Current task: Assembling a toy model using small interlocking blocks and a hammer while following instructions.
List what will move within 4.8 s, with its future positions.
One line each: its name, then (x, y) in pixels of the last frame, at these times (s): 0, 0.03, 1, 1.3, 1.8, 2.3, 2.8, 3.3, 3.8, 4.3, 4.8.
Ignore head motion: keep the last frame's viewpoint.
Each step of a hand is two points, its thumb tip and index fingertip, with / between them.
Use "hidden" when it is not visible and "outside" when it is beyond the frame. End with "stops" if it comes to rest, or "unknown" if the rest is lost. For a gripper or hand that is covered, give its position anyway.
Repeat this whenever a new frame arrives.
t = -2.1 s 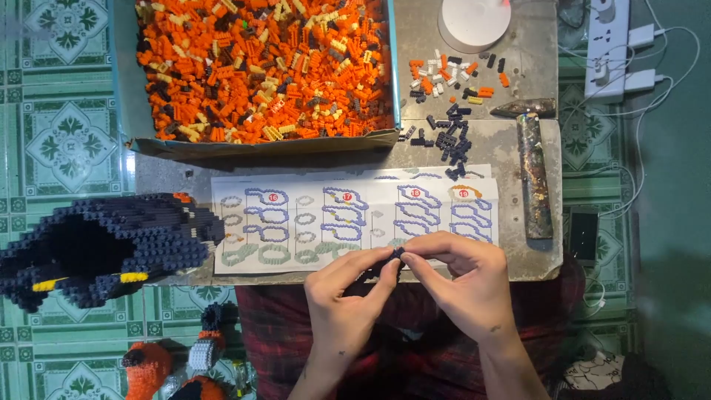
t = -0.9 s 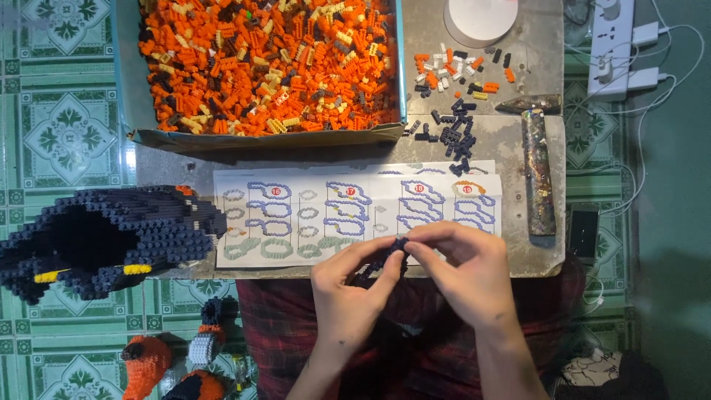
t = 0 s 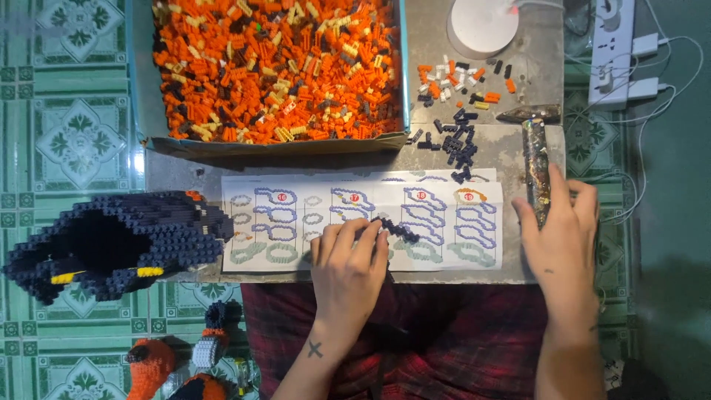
small paint-flecked hammer: (535, 164) (535, 165) (439, 246) (554, 172) (539, 153) stops
left hand: (381, 234)/(377, 225) (381, 235)/(377, 225) (386, 246)/(376, 235) (388, 241)/(376, 234) (392, 242)/(375, 217) (396, 234)/(373, 222) (405, 249)/(378, 209) (384, 242)/(378, 226) (393, 247)/(390, 235) (387, 239)/(384, 223) (394, 241)/(394, 228)
right hand: (518, 202)/(554, 165) (524, 201)/(556, 162) (458, 283)/(451, 244) (542, 231)/(557, 185) (529, 202)/(540, 155) (469, 166)/(463, 153) (481, 164)/(482, 154) (479, 161)/(475, 151) (479, 160)/(472, 146) (482, 159)/(483, 153) (482, 159)/(481, 143)

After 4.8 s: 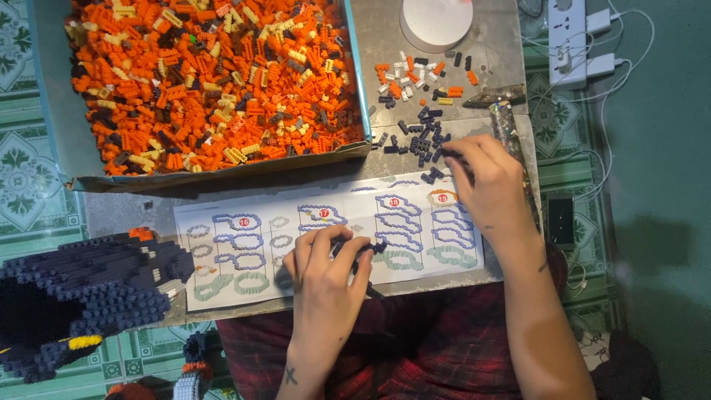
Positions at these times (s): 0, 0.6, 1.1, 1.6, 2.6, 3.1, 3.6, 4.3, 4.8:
small navy block: hidden hidden hidden hidden (452, 159) (412, 237) (385, 244) (380, 241) (387, 245)
left hand: (367, 257)/(365, 243) (364, 297)/(343, 243) (362, 294)/(342, 245) (365, 274)/(368, 253) (374, 255)/(373, 242) stops
right hand: (449, 160)/(446, 144) (401, 257)/(404, 242) (381, 255)/(386, 244) (452, 206)/(455, 196) (456, 162)/(457, 155) (415, 246)/(416, 237) (392, 250)/(392, 245) (391, 247)/(388, 245) (456, 224)/(455, 211)

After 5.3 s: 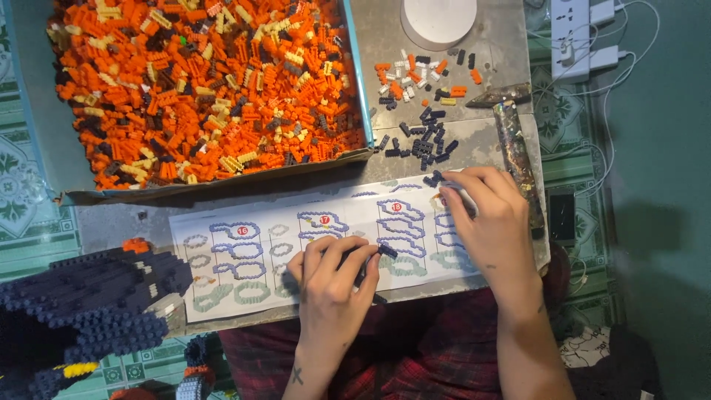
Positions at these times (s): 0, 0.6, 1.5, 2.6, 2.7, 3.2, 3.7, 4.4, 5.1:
curved chain of navy blocks: (355, 253) (354, 253) (358, 253) (357, 254) (357, 255) (357, 255) (356, 255) (370, 255) (373, 252)
small navy block: (439, 177) (421, 204) (392, 246) (391, 247) (390, 247) (389, 249) (389, 250) (395, 255) hidden
right hand: (445, 189)/(445, 174) (430, 248)/(429, 232) (402, 252)/(401, 247) (400, 250)/(399, 249) (400, 251)/(397, 247) (399, 251)/(396, 248) (399, 252)/(396, 252) (431, 260)/(419, 251) (418, 262)/(404, 248)

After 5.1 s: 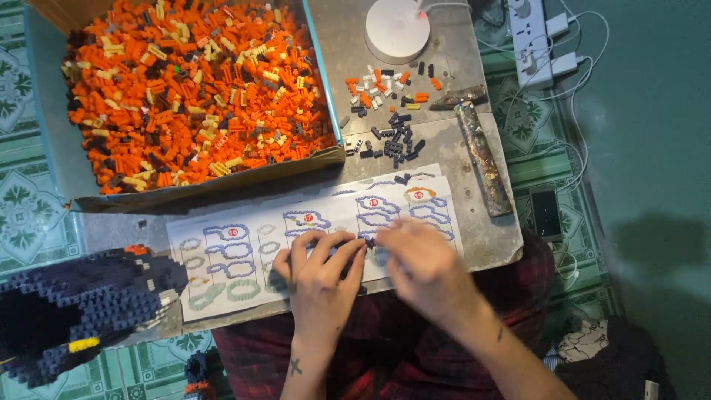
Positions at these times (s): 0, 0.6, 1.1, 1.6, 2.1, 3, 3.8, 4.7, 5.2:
small paint-flecked hammer: (478, 147) (478, 147) (478, 147) (478, 147) (478, 147) (478, 147) (478, 147) (473, 145) (451, 234)
small navy block: (401, 180) (399, 194) (377, 233) (379, 254) (381, 254) (376, 246) (376, 245) hidden hidden
left hand: (359, 248)/(359, 245) (359, 245)/(357, 236) (364, 239)/(363, 231) (364, 242)/(364, 232) (361, 246)/(367, 233) (363, 241)/(366, 232) (363, 243)/(366, 235) (358, 243)/(355, 237) (360, 281)/(337, 248)
right hand: (394, 250)/(377, 236) (397, 199)/(397, 191) (382, 240)/(381, 231) (385, 258)/(384, 251) (386, 258)/(386, 250) (380, 253)/(378, 246) (379, 251)/(379, 244) (468, 186)/(489, 149) (468, 283)/(466, 242)

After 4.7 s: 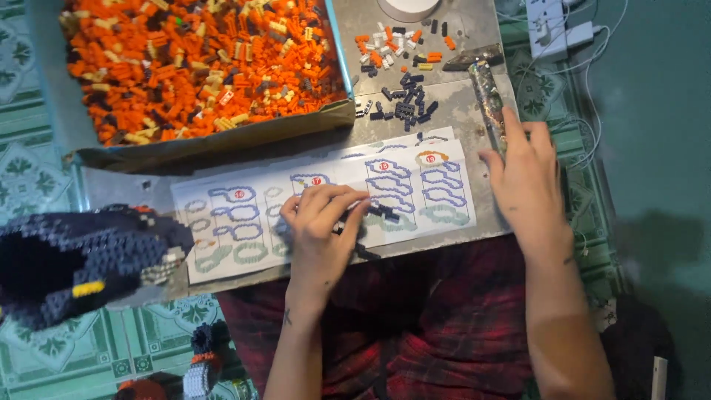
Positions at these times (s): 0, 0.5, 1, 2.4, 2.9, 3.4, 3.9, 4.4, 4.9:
small paint-flecked hammer: (489, 108) (466, 198) (426, 228) (428, 236) (386, 253) (494, 166) (490, 135) (494, 146) (494, 146)
curved chain of navy blocks: (367, 211) (360, 217) (355, 218) (348, 220) (345, 219) (344, 223) (349, 217) (366, 217) (367, 221)
left hand: (369, 204)/(366, 199) (371, 246)/(347, 210) (369, 245)/(345, 211) (376, 254)/(330, 201) (365, 255)/(325, 209) (346, 251)/(320, 206) (361, 240)/(326, 215) (372, 243)/(338, 202) (346, 239)/(338, 217)
right hand: (484, 149)/(507, 109) (484, 246)/(484, 199) (455, 279)/(448, 238) (458, 278)/(450, 252) (423, 285)/(408, 264) (507, 216)/(513, 179) (502, 199)/(504, 145) (399, 240)/(405, 206) (403, 233)/(405, 220)

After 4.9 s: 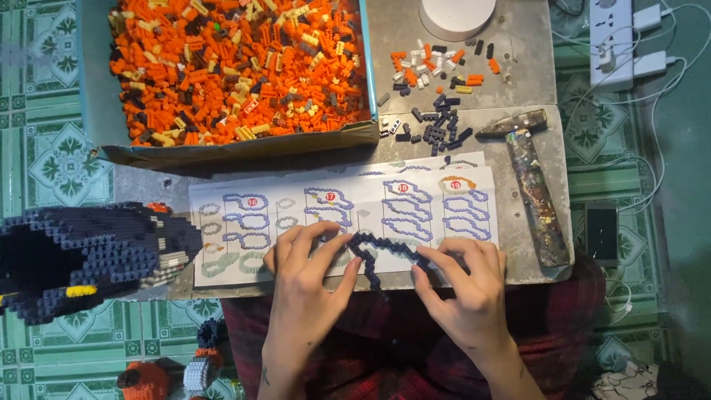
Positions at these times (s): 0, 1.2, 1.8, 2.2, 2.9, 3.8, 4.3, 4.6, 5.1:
curved chain of navy blocks: (380, 246) (385, 246) (379, 249) (377, 247) (377, 244) (365, 235) (349, 227) (351, 224) (358, 208)
left hand: (355, 262)/(350, 237) (373, 266)/(360, 248) (360, 266)/(347, 250) (362, 267)/(346, 248) (368, 273)/(347, 244) (376, 268)/(342, 217) (356, 258)/(323, 221) (364, 256)/(324, 219) (364, 243)/(354, 230)
right hand: (418, 264)/(421, 251) (426, 260)/(434, 252) (416, 268)/(424, 264) (418, 265)/(422, 260) (417, 262)/(423, 259) (420, 259)/(406, 250) (414, 262)/(401, 252) (428, 265)/(417, 241) (434, 147)/(440, 138)

